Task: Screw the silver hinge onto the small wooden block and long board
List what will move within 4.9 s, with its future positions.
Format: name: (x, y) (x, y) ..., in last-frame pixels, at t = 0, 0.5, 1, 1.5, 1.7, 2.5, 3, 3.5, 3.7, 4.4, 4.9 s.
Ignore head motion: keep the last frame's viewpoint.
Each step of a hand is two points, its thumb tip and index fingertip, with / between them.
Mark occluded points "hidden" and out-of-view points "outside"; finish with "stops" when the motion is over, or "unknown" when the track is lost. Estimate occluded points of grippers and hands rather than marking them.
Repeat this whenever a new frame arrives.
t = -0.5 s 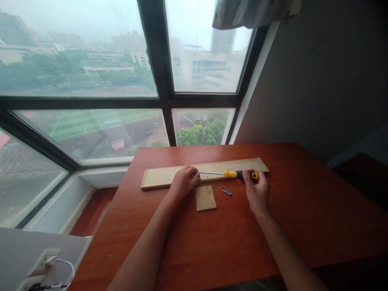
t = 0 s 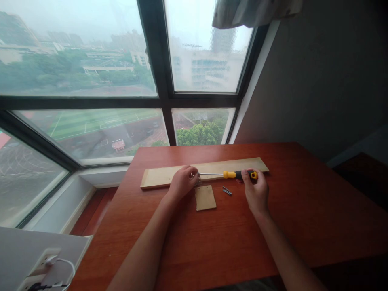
yellow and black screwdriver: (231, 175) (232, 177) (237, 176) (234, 177) (237, 177) (247, 179) (239, 174) (242, 175) (241, 175) (242, 179) (243, 179)
silver hinge: (196, 177) (197, 178) (199, 177) (202, 181) (201, 183) (207, 189) hidden hidden hidden (204, 188) (204, 188)
left hand: (197, 175)/(197, 175) (197, 175)/(197, 176) (199, 176)/(198, 177) (203, 180)/(204, 181) (203, 183)/(205, 185) (208, 186)/(210, 187) (223, 190)/(224, 192) (223, 185)/(221, 189) (217, 184)/(215, 189) (189, 176)/(190, 171) (197, 179)/(194, 168)
right hand: (244, 171)/(247, 171) (244, 173)/(247, 173) (251, 172)/(253, 172) (247, 173)/(249, 172) (251, 173)/(253, 173) (262, 173)/(264, 173) (252, 177)/(250, 177) (254, 177)/(251, 178) (251, 180)/(248, 177) (243, 183)/(240, 180) (242, 182)/(241, 181)

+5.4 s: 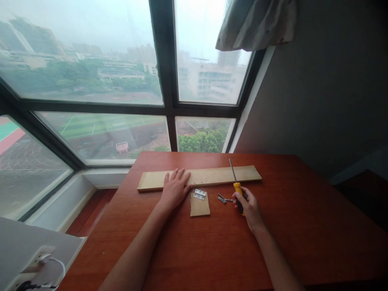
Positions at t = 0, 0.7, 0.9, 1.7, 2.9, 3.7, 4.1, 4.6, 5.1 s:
silver hinge: (200, 194) (200, 194) (200, 194) (203, 195) (179, 186) (179, 186) (179, 186) (179, 186) hidden
long wooden board: (201, 177) (155, 177) stops
small wooden block: (200, 205) (200, 205) (200, 205) (200, 205) (200, 205) (172, 207) (143, 212) (137, 211) (137, 211)
bunch of metal screws: (223, 199) (223, 199) (223, 199) (223, 199) (229, 200) hidden hidden hidden (158, 199)
left hand: (191, 184)/(191, 174) (147, 185)/(147, 175) (148, 184)/(146, 175) (202, 195)/(203, 197) (230, 202)/(228, 197) (198, 191)/(200, 194) (176, 193)/(178, 196) (177, 191)/(178, 190) (181, 186)/(183, 187)

